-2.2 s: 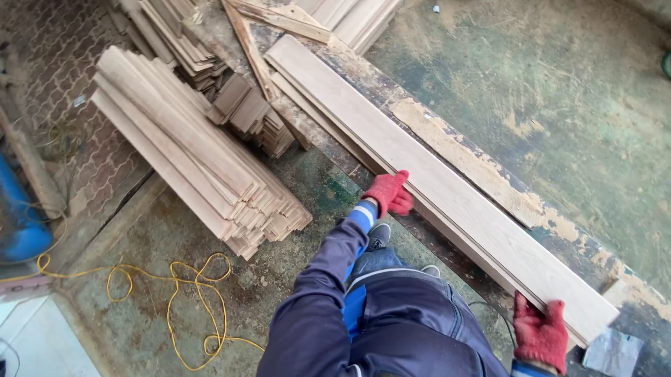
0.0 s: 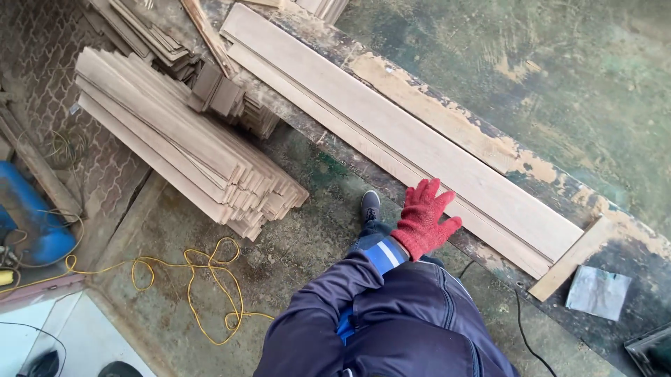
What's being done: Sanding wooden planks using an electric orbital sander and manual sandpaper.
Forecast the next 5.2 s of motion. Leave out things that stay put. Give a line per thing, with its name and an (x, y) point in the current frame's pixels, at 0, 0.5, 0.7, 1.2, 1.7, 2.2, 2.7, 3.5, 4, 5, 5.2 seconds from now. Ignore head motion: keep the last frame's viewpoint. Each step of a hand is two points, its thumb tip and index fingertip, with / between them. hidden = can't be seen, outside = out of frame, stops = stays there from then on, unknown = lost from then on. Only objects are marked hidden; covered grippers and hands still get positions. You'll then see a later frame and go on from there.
teal electric orbital sander: hidden hidden hidden (391, 141) (327, 111) (318, 111) (260, 87) (254, 77) (307, 95) (304, 101) (263, 91)
left hand: (460, 223)/(453, 194) (450, 231)/(451, 214) (456, 261)/(472, 243) (354, 178)/(391, 183) (340, 112)/(370, 123) (332, 105)/(367, 129) (283, 81)/(303, 101) (277, 79)/(295, 92) (332, 98)/(354, 118) (327, 100)/(346, 112) (286, 87)/(307, 104)

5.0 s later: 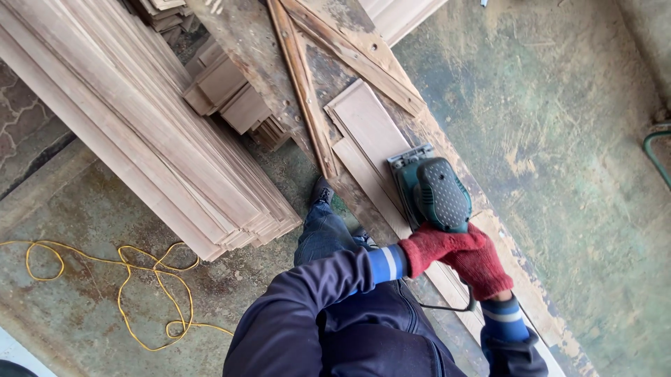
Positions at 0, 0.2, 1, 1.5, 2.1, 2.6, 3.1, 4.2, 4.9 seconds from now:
teal electric orbital sander: (434, 194) (395, 154) (385, 130) (481, 235) (521, 288) (433, 170) (352, 75) (506, 280) (524, 368)
left hand: (485, 240)/(464, 224) (447, 194)/(426, 187) (436, 168)/(415, 167) (529, 288)/(502, 290) (556, 354)/(530, 343) (496, 215)/(469, 202) (416, 109)/(399, 106) (543, 343)/(512, 320) outside
right hand: (434, 241)/(447, 237) (403, 205)/(413, 203) (391, 172)/(401, 170) (477, 288)/(484, 286) (516, 338)/(520, 331) (442, 224)/(450, 217) (373, 124)/(376, 119) (499, 331)/(502, 329) outside

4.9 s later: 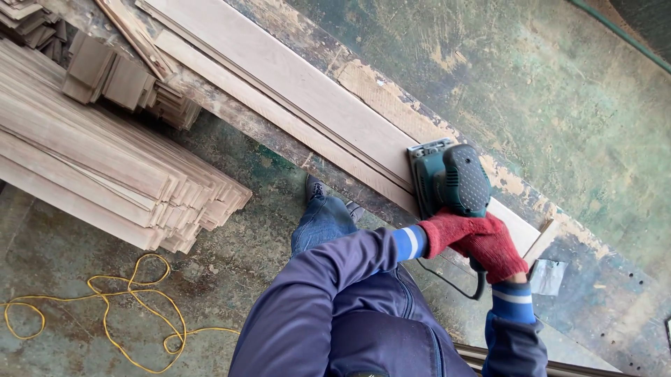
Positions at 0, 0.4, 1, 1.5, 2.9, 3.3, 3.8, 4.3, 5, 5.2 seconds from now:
teal electric orbital sander: (453, 183) (360, 122) (339, 108) (458, 200) (443, 190) (440, 188) (509, 233) (555, 242) (534, 245) (515, 230)
left hand: (500, 229)/(482, 227) (400, 157)/(398, 153) (362, 130)/(369, 136) (510, 247)/(492, 237) (472, 221)/(464, 219) (467, 205)/(455, 207) (539, 276)/(527, 273) (615, 299)/(568, 287) (586, 296)/(549, 287) (555, 274)/(528, 267)
right hand: (460, 233)/(462, 230) (381, 170)/(384, 161) (364, 148)/(367, 154) (477, 246)/(480, 239) (478, 230)/(474, 222) (454, 234)/(456, 234) (527, 280)/(522, 267) (546, 280)/(547, 271) (531, 291)/(534, 292) (521, 278)/(524, 266)

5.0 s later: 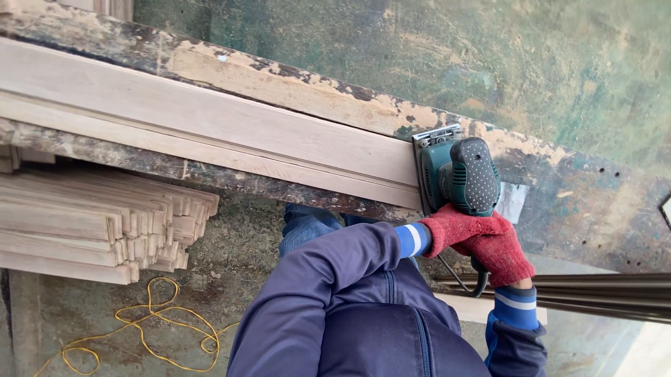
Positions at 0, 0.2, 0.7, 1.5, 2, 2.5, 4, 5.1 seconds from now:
teal electric orbital sander: (459, 176) (438, 167) (351, 123) (186, 138) (336, 147) (402, 158) (353, 125) (381, 144)
left hand: (513, 231)/(491, 219) (467, 214)/(458, 203) (351, 152)/(351, 147) (233, 153)/(246, 152) (422, 199)/(419, 191) (508, 227)/(485, 217) (404, 181)/(408, 175) (487, 237)/(467, 220)
right hand: (456, 234)/(466, 232) (432, 226)/(440, 209) (309, 168)/(321, 157) (258, 164)/(273, 158) (392, 206)/(401, 194) (479, 235)/(479, 223) (379, 191)/(381, 178) (447, 237)/(452, 224)

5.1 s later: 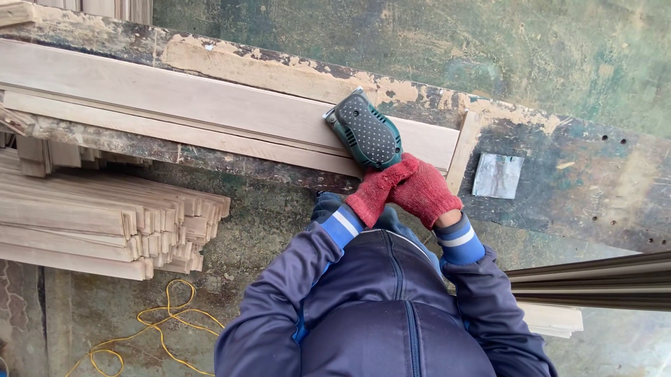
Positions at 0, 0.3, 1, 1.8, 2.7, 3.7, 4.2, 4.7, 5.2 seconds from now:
teal electric orbital sander: (365, 131) (416, 134) (611, 181) (598, 173) stops
gray sandpaper piece: (497, 176) (497, 176) (497, 176) (513, 182) (294, 73) (234, 96) (228, 83) (228, 76) (258, 79)
left hand: (421, 172)/(409, 165) (466, 179)/(454, 168) (527, 215)/(530, 213) (275, 146)/(270, 139) (114, 46)/(81, 14) stops
right hand: (384, 178)/(394, 169) (424, 178)/(431, 176) (584, 223)/(594, 220) (477, 183)/(507, 167) (251, 92)/(272, 64) (231, 110)/(236, 96) (208, 105)/(227, 69) (205, 101)/(230, 63) (245, 102)/(261, 76)

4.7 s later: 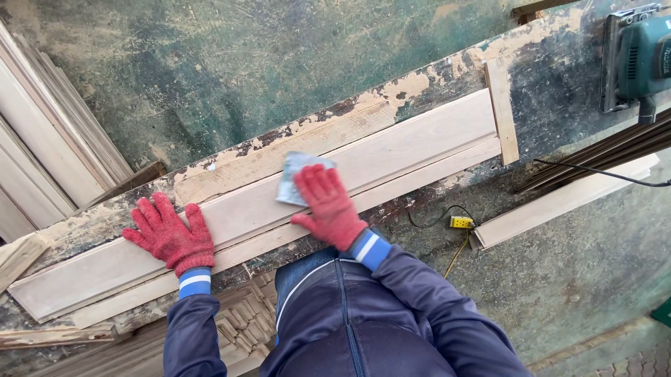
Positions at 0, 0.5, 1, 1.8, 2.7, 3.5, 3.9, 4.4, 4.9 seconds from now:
gray sandpaper piece: (302, 179) (330, 168) (446, 137) (379, 167) (405, 150) (400, 161) (289, 195) (321, 172) (333, 166)
right hand: (296, 213)/(303, 170) (330, 196)/(335, 167) (425, 159)/(450, 137) (355, 199)/(380, 159) (384, 178)/(391, 151) (385, 186)/(388, 165) (277, 223)/(277, 198) (310, 192)/(310, 173) (315, 192)/(309, 173)

